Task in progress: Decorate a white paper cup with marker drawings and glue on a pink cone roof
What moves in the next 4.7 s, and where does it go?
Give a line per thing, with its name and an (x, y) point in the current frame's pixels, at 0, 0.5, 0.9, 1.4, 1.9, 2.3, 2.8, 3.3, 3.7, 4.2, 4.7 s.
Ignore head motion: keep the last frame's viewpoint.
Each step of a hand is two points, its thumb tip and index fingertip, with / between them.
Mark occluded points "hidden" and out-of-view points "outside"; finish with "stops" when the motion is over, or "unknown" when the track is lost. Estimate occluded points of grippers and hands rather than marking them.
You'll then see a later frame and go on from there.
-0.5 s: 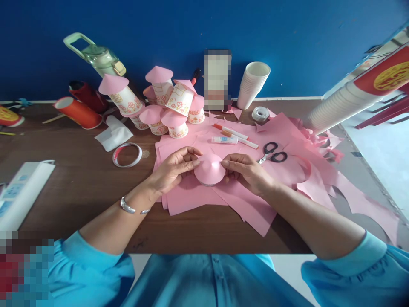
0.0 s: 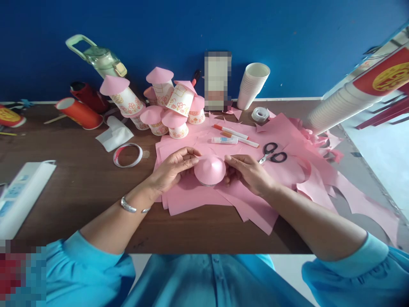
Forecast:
pink paper cone roof: (210, 168) (209, 168) (214, 169) (216, 171) (217, 171) (217, 168) (214, 162) (217, 165) (217, 160) stops
red and white paper cup: (209, 184) (208, 184) (199, 176) (201, 179) (201, 178) (201, 177) (211, 180) (222, 176) stops
left hand: (201, 159)/(199, 155) (200, 182)/(203, 156) (215, 184)/(208, 155) (221, 187)/(214, 158) (221, 186)/(213, 158) (220, 186)/(211, 155) (217, 188)/(208, 150) (230, 166)/(233, 139) (229, 167)/(235, 151) (230, 170)/(236, 153) (227, 168)/(234, 156)
right hand: (223, 155)/(226, 172) (226, 153)/(224, 156) (228, 166)/(223, 145) (210, 183)/(206, 158) (210, 182)/(204, 158) (237, 155)/(227, 142) (212, 182)/(211, 155) (204, 179)/(210, 160) stops

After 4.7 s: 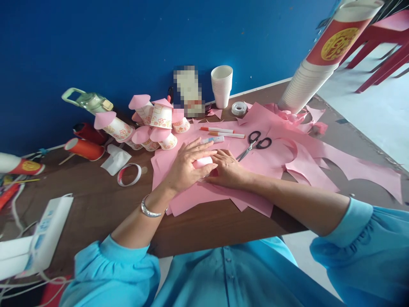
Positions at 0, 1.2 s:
red and white paper cup: (212, 173) (201, 178)
left hand: (214, 166)/(218, 154) (172, 123)/(155, 114)

